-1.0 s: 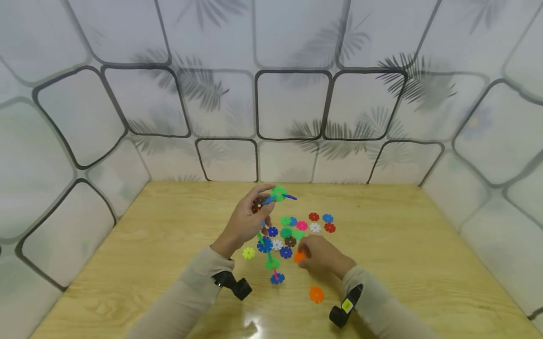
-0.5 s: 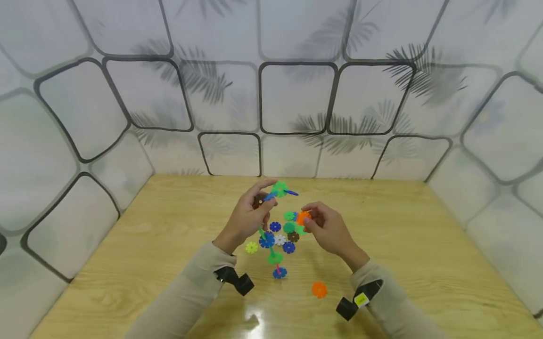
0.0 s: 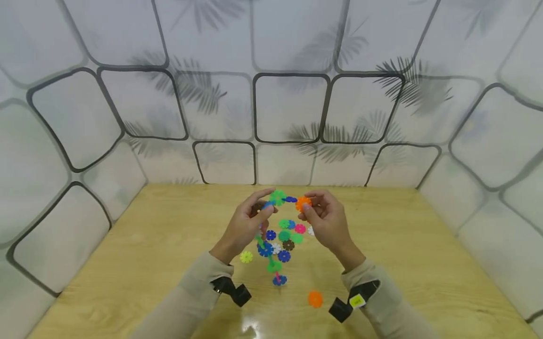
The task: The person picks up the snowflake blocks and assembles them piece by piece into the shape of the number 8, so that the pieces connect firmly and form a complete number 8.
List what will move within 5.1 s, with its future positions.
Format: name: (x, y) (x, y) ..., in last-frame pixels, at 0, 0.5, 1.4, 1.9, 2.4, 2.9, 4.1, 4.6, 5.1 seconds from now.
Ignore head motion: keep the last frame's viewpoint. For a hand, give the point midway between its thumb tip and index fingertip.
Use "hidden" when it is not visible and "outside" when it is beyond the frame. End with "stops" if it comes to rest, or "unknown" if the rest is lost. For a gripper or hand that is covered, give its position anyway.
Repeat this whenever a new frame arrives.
orange snowflake block: (304, 203) (303, 203) (301, 205) (292, 200) (285, 196) (283, 194) (280, 193) (284, 196) (288, 199)
red snowflake block: (327, 230) (327, 230) (327, 230) (327, 230) (327, 230) (327, 231) (305, 208) (299, 202) (297, 201)
left hand: (274, 197) (273, 198) (277, 201) (268, 194) (262, 194) (260, 194) (267, 195) (271, 198) (274, 198)
right hand: (304, 202) (302, 201) (298, 203) (311, 198) (326, 219) (324, 235) (305, 209) (300, 204) (298, 204)

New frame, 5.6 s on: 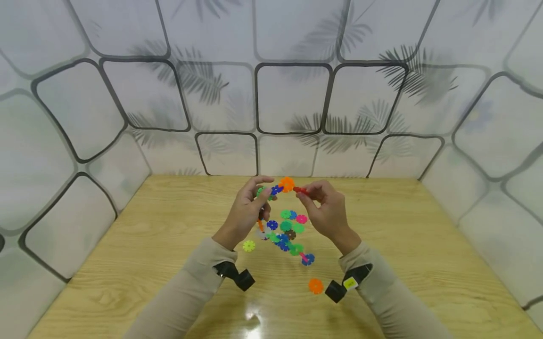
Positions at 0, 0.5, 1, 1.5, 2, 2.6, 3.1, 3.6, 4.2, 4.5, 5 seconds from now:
orange snowflake block: (287, 185) (288, 184) (286, 189) (287, 190) (288, 193) (283, 190) (277, 186) stops
red snowflake block: (300, 190) (303, 188) (301, 192) (300, 193) (299, 196) (296, 196) (288, 190) stops
white snowflake block: (314, 220) (314, 220) (314, 220) (314, 220) (314, 220) (314, 220) (314, 220) (317, 224) (320, 229) (320, 227) (304, 202)
left hand: (273, 183) (276, 184) (281, 187) (282, 188) (283, 191) (279, 188) (270, 184) stops
right hand: (301, 194) (304, 193) (302, 195) (301, 195) (299, 198) (299, 196) (303, 217) (304, 229) (318, 230) (317, 225) (302, 202)

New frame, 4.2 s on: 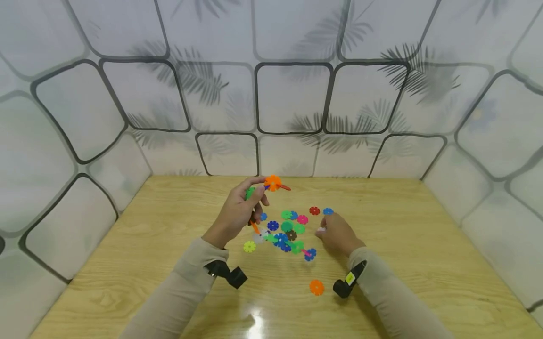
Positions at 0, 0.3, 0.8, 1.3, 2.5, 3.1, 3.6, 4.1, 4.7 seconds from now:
multicolored snowflake block chain: (259, 232) (257, 232) (260, 232) (262, 234) (262, 243) (258, 242) (257, 241) (259, 239) (261, 237)
orange snowflake block: (273, 183) (272, 183) (273, 184) (278, 188) (275, 195) (267, 192) (264, 190) stops
white snowflake block: (321, 230) (321, 227) (304, 203) (302, 195) (298, 199) (287, 192) (286, 191) (285, 191) (285, 185)
pink snowflake block: (303, 219) (303, 219) (303, 219) (303, 219) (303, 219) (303, 219) (302, 220) (309, 227) (317, 203)
left hand: (266, 182) (266, 182) (266, 185) (272, 191) (275, 200) (266, 192) (265, 184) stops
right hand: (319, 230) (318, 226) (303, 202) (300, 195) (292, 199) (308, 200) (305, 222) (309, 228) (314, 202)

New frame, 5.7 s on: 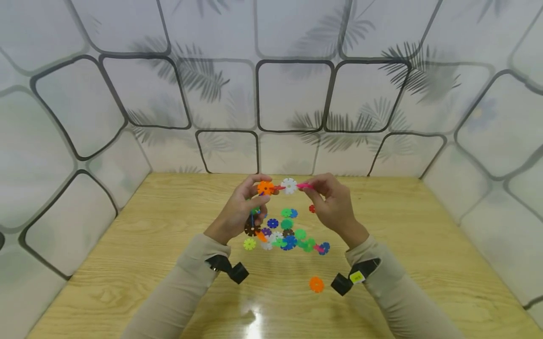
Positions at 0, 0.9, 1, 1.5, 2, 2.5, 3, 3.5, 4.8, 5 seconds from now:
multicolored snowflake block chain: (263, 238) (267, 242) (269, 244) (266, 248) (260, 244) (255, 241) (255, 239) (255, 219) (267, 220) (266, 219)
orange snowflake block: (266, 188) (267, 191) (267, 193) (266, 197) (258, 192) (252, 190) (250, 187) (227, 173) (237, 174) (234, 173)
red snowflake block: (278, 188) (279, 190) (280, 191) (279, 194) (269, 190) (265, 189) (263, 185) (237, 168) (248, 166) (245, 166)
white snowflake block: (289, 186) (290, 189) (290, 190) (289, 193) (281, 188) (276, 187) (274, 184) (247, 160) (258, 160) (254, 159)
pink snowflake block: (305, 186) (304, 189) (304, 189) (302, 194) (293, 188) (289, 188) (287, 183) (258, 154) (270, 153) (266, 152)
left hand: (271, 187) (277, 191) (279, 193) (280, 196) (270, 190) (265, 188) (262, 185) (237, 168) (248, 170) (244, 169)
right hand: (305, 188) (305, 190) (305, 190) (303, 193) (309, 186) (300, 223) (296, 233) (326, 190) (327, 165) (331, 174)

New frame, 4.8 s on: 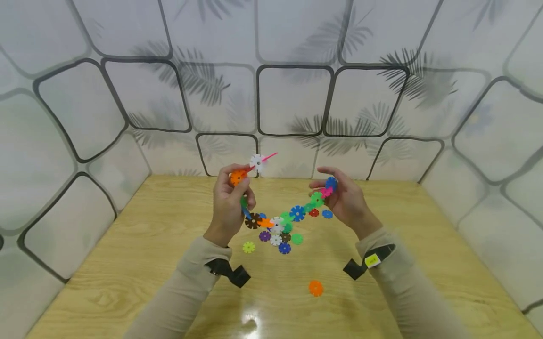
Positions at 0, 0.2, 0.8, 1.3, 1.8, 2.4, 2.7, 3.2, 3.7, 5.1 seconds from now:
multicolored snowflake block chain: (266, 223) (265, 222) (267, 222) (268, 222) (267, 223) (266, 225) (267, 226) (257, 226) (262, 230) (261, 237)
orange snowflake block: (238, 177) (235, 176) (240, 176) (242, 177) (242, 177) (242, 179) (243, 182) (231, 181) (241, 186) (252, 194)
red snowflake block: (248, 169) (245, 169) (249, 168) (252, 171) (252, 171) (253, 173) (253, 175) (241, 174) (252, 182) (266, 191)
white snowflake block: (258, 163) (254, 162) (259, 162) (262, 165) (261, 163) (262, 166) (263, 169) (251, 169) (264, 176) (278, 188)
pink snowflake block: (270, 156) (266, 155) (271, 156) (273, 158) (273, 158) (274, 161) (274, 164) (263, 163) (276, 172) (291, 188)
dark blue snowflake block: (284, 249) (284, 249) (284, 249) (287, 247) (289, 247) (291, 248) (291, 248) (330, 206) (319, 178) (305, 186)
left hand: (249, 173) (245, 172) (248, 172) (251, 172) (251, 172) (252, 174) (252, 177) (241, 177) (252, 183) (265, 193)
right hand: (326, 168) (330, 177) (285, 242) (286, 251) (286, 249) (290, 252) (288, 251) (324, 205) (321, 176) (304, 185)

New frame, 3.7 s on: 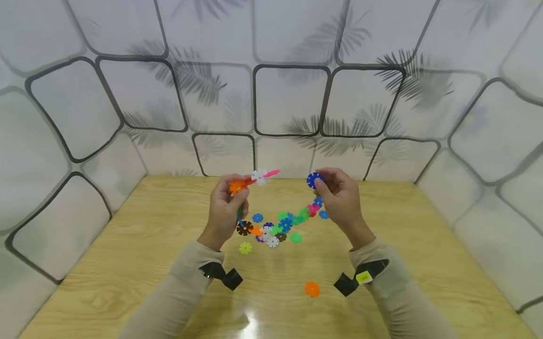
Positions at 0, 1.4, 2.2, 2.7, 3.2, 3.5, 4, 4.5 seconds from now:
multicolored snowflake block chain: (258, 232) (256, 238) (253, 243) (253, 242) (255, 243) (258, 244) (257, 246) (258, 238)
orange snowflake block: (237, 187) (248, 195) (249, 198) (247, 196) (252, 197) (255, 198) (253, 199) (244, 189)
red snowflake block: (248, 183) (262, 192) (264, 196) (263, 194) (267, 196) (269, 196) (269, 197) (257, 185)
white snowflake block: (260, 177) (274, 189) (276, 194) (275, 192) (279, 195) (280, 194) (281, 197) (270, 181)
pink snowflake block: (272, 173) (287, 189) (290, 192) (289, 192) (292, 195) (293, 194) (293, 198) (283, 181)
dark blue snowflake block: (314, 180) (299, 188) (304, 191) (306, 190) (303, 194) (305, 193) (303, 199) (294, 178)
left hand: (248, 184) (260, 195) (261, 200) (259, 197) (263, 199) (266, 200) (267, 201) (255, 185)
right hand: (317, 176) (300, 186) (305, 188) (307, 188) (302, 191) (303, 191) (302, 196) (319, 170)

